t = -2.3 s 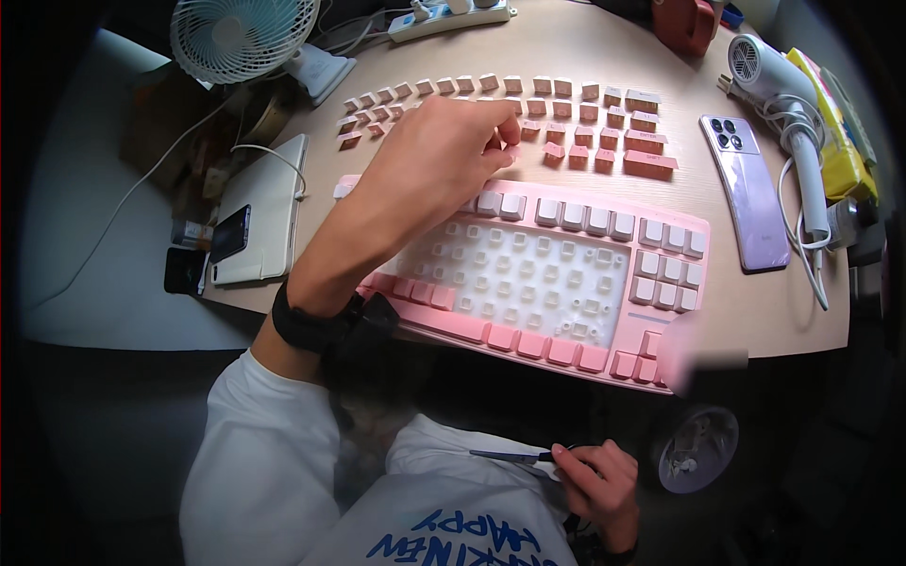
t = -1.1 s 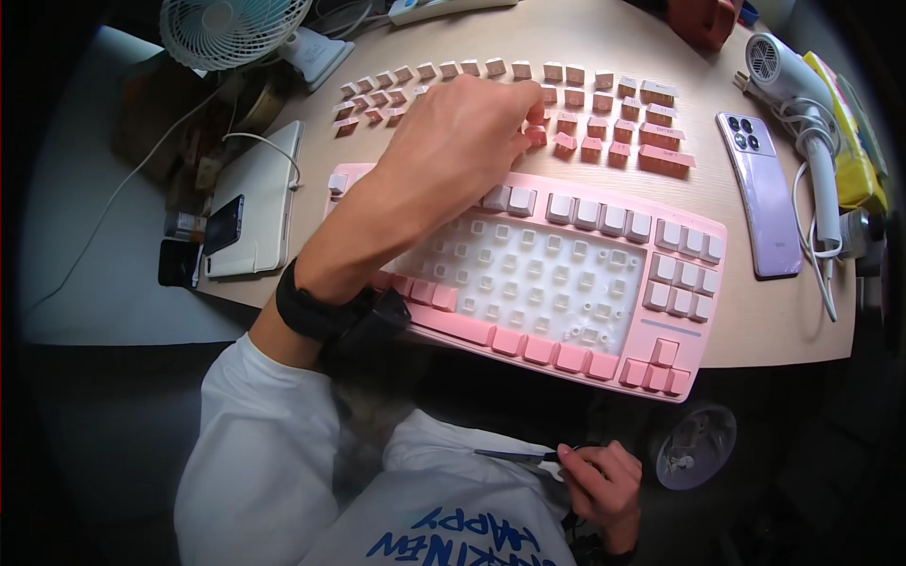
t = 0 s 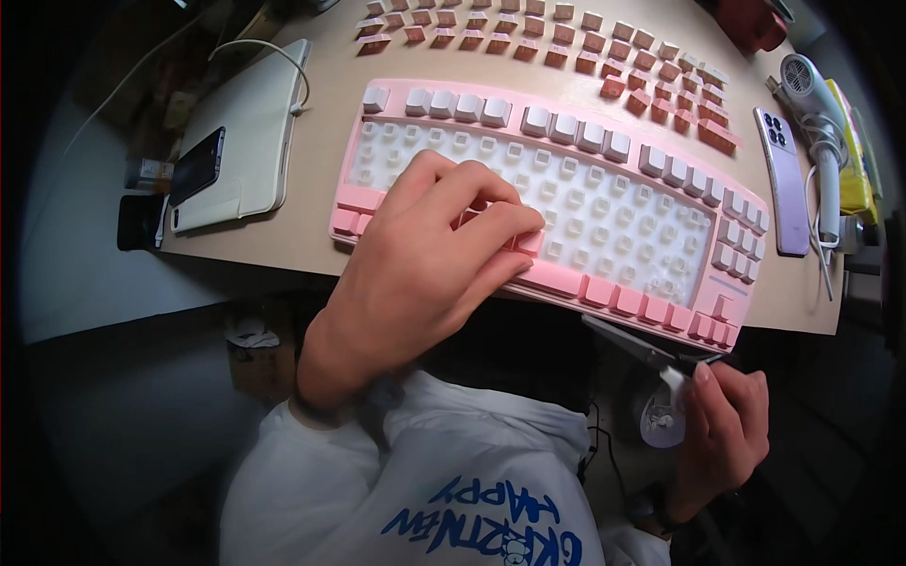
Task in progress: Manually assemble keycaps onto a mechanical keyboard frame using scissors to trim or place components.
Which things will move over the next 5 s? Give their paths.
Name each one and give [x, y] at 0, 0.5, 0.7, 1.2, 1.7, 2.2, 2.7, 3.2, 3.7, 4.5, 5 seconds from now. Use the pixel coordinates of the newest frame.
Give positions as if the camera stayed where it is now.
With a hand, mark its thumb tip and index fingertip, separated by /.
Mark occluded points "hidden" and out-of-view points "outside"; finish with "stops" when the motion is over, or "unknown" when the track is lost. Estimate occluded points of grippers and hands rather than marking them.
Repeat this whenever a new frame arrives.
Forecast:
black and white handled scissors: [665, 364] [614, 314] [616, 303] [595, 310] [600, 314] [614, 305] [607, 306] [590, 317] [596, 361] [601, 366] [601, 367]
pink keycap: [528, 242] [528, 242] [528, 242] [528, 242] [528, 242] [528, 242] [527, 247] [520, 247] [500, 142] [565, 89] [562, 84]
left hand: [507, 261]/[528, 225] [517, 260]/[529, 231] [514, 267]/[528, 231] [510, 281]/[524, 232] [515, 275]/[529, 231] [515, 275]/[535, 232] [515, 273]/[535, 230] [507, 263]/[528, 222] [500, 176]/[513, 140] [566, 97]/[559, 76] [556, 92]/[550, 68]
right hand: [683, 384]/[693, 366] [654, 358]/[658, 321] [666, 352]/[666, 309] [641, 358]/[640, 318] [646, 370]/[644, 332] [664, 358]/[662, 312] [647, 361]/[648, 317] [615, 368]/[623, 332] [614, 395]/[626, 366] stops

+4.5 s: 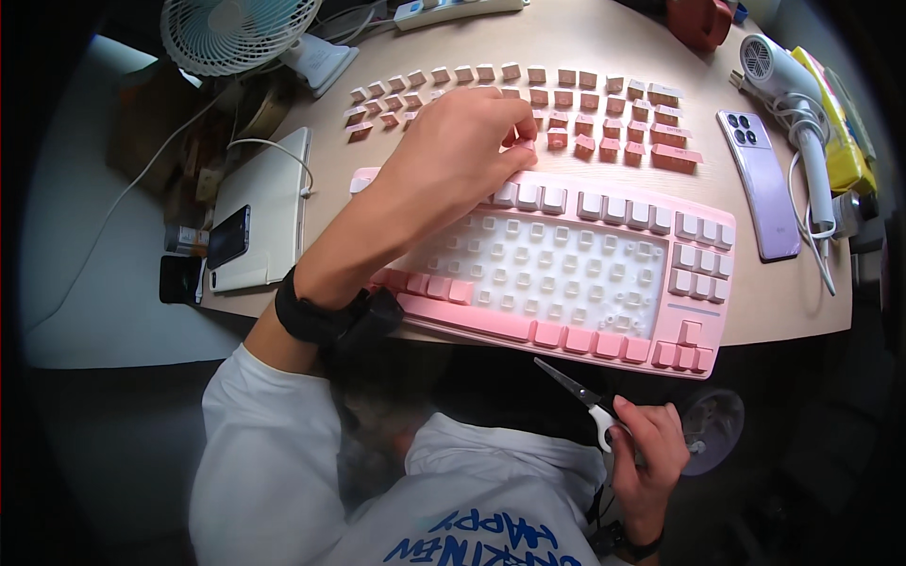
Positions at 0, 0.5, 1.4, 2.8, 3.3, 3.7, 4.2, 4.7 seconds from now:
black and white handled scissors: [590, 399] [592, 399] [590, 401] [596, 401] [593, 402] [594, 404] [585, 420] [587, 418]
left hand: [527, 153]/[518, 134] [522, 148]/[513, 126] [552, 139]/[551, 122] [538, 118]/[554, 112] [543, 116]/[551, 107] [550, 119]/[547, 104] [372, 175]/[405, 122] [340, 323]/[326, 292]
right hand: [612, 428]/[617, 399] [613, 426]/[619, 399] [612, 427]/[618, 400] [617, 427]/[624, 401] [614, 430]/[622, 404] [614, 432]/[622, 406] [604, 445]/[611, 418] [613, 453]/[609, 424]

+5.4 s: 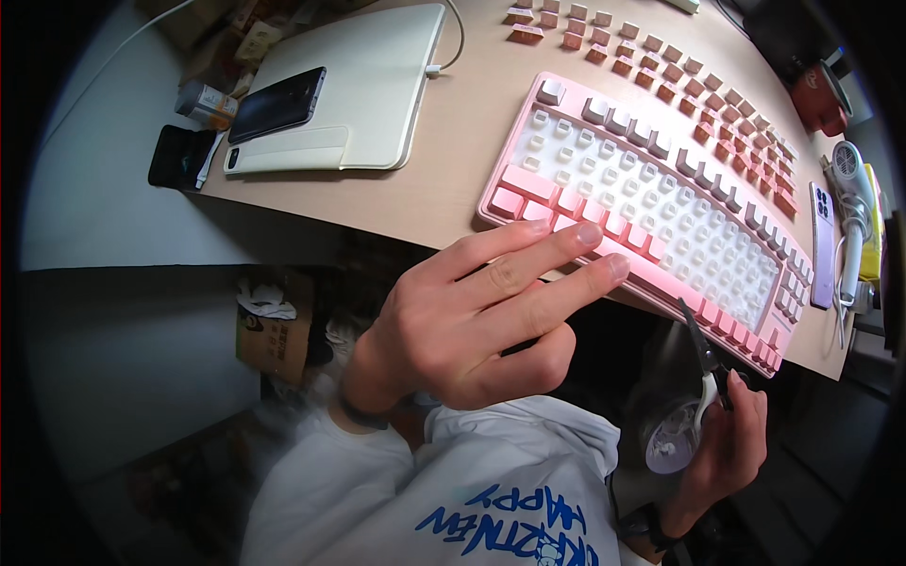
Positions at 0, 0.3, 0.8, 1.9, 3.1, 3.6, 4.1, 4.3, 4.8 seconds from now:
black and white handled scissors: [706, 362] [717, 348] [707, 309] [681, 318] [684, 357] [688, 366] [686, 375] stops
pink keycap: [655, 248] [655, 248] [655, 248] [646, 245] [635, 207] [680, 111] [675, 120] [677, 121] [684, 122]
left hand: [557, 316]/[537, 332] [557, 304]/[564, 301] [623, 255]/[648, 230] [623, 256]/[645, 230] [610, 203]/[630, 191] [663, 103]/[666, 92] [669, 113]/[666, 99] [667, 113]/[666, 100] [646, 138]/[672, 117]
right hand: [712, 408]/[732, 373] [723, 391]/[743, 357] [744, 353]/[744, 313] [695, 370]/[710, 332] [691, 400]/[709, 368] [694, 405]/[712, 375] [695, 412]/[711, 383] stops

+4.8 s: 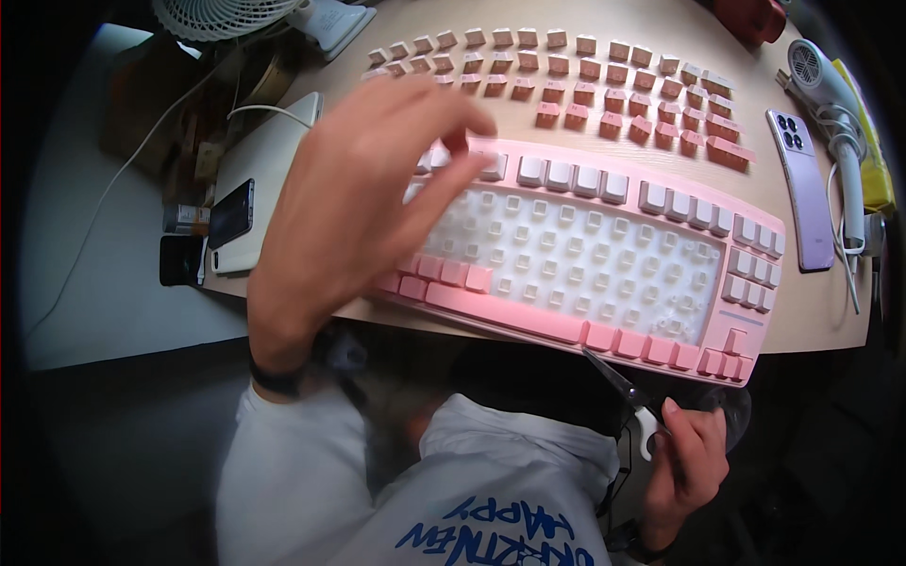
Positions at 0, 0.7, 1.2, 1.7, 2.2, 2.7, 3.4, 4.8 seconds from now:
black and white handled scissors: [636, 398] [581, 330] [592, 322] [590, 327] [563, 356] [588, 389] [597, 384] [589, 390]
pink keycap: [477, 279] [477, 279] [477, 279] [484, 275] [485, 274] [446, 219] [513, 108] [519, 115]
left hand: [471, 169]/[488, 134] [480, 304]/[485, 261] [484, 302]/[490, 262] [489, 293]/[494, 260] [488, 282]/[491, 256] [455, 224]/[448, 202] [502, 119]/[495, 98] [422, 147]/[445, 112]
right hand: [657, 438]/[667, 404] [639, 388]/[622, 333] [646, 378]/[621, 326] [633, 385]/[618, 336] [598, 398]/[576, 354] [620, 423]/[611, 392] [620, 413]/[621, 384] [612, 420]/[616, 389]

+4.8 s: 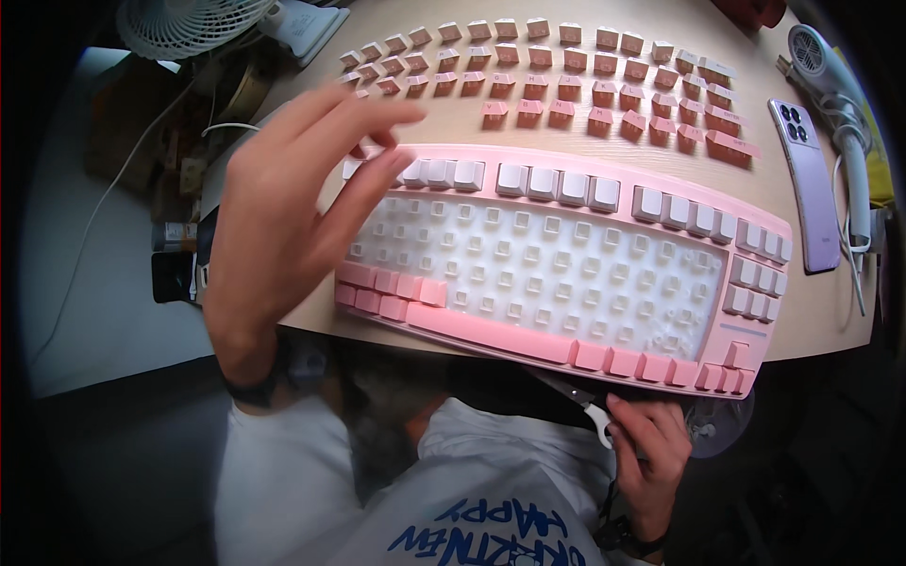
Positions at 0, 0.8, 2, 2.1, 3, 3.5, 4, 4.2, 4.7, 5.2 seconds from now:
black and white handled scissors: [585, 399] [498, 436] [489, 446] [494, 448] [556, 374] [561, 371] [564, 343] [565, 334] [565, 336] [545, 351]
left hand: [389, 160]/[411, 119] outside outside outside [346, 307]/[354, 292] [354, 317]/[352, 313] [373, 293]/[374, 276] [441, 317]/[438, 272] [449, 320]/[450, 270] [447, 304]/[453, 267]
right hand: [610, 428]/[613, 398] [534, 462]/[524, 439] [526, 471]/[512, 453] [532, 472]/[518, 455] [601, 428]/[578, 394] [602, 428]/[584, 390] [619, 402]/[593, 352] [628, 391]/[596, 343] [612, 394]/[596, 347] [579, 402]/[572, 362]

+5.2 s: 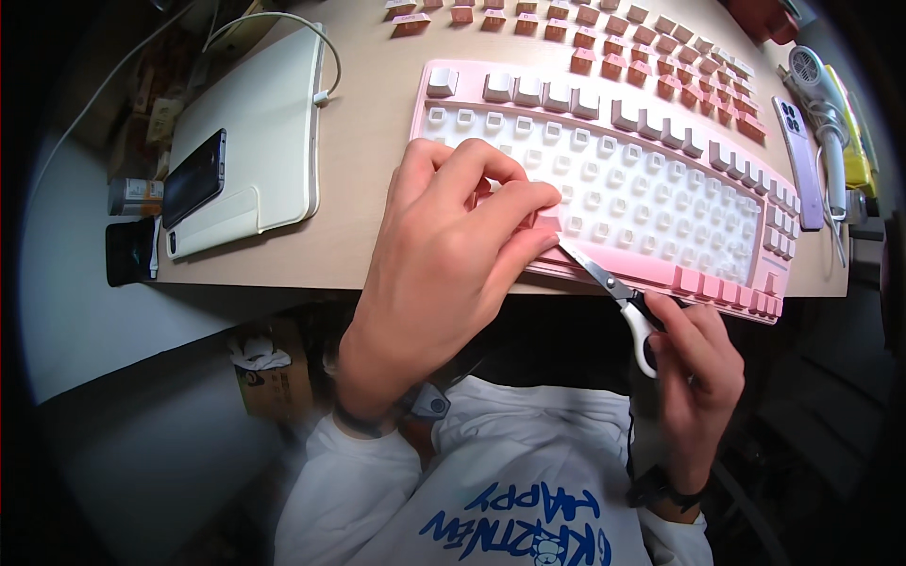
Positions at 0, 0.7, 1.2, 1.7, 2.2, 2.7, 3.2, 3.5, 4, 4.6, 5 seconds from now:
black and white handled scissors: [619, 290] [635, 327] [646, 328] [643, 333] [653, 332] [627, 269] [615, 267] [611, 270] [605, 271] [639, 312] [650, 338]
pink keycap: [546, 225] [528, 59] [541, 54] stops
pink keycap: [519, 211] [519, 211] [519, 211] [519, 211] [519, 211] [519, 211] [519, 211] [521, 210] [519, 213] [464, 123] [443, 67]
left hand: [530, 240]/[549, 196] [514, 73]/[512, 50] [528, 61]/[527, 43] [526, 57]/[531, 37] [452, 135]/[438, 138] [507, 251]/[520, 189] [511, 249]/[521, 194] [509, 244]/[521, 192] [507, 230]/[512, 198] [446, 137]/[451, 114] [419, 82]/[430, 55]
right hand: [651, 338]/[653, 295] [660, 364]/[670, 325] [674, 367]/[681, 326] [671, 369]/[681, 330] [680, 368]/[687, 324] [676, 322]/[669, 269] [660, 320]/[651, 270] [646, 324]/[644, 280] [640, 323]/[639, 281] [663, 352]/[670, 316] [662, 369]/[675, 333]

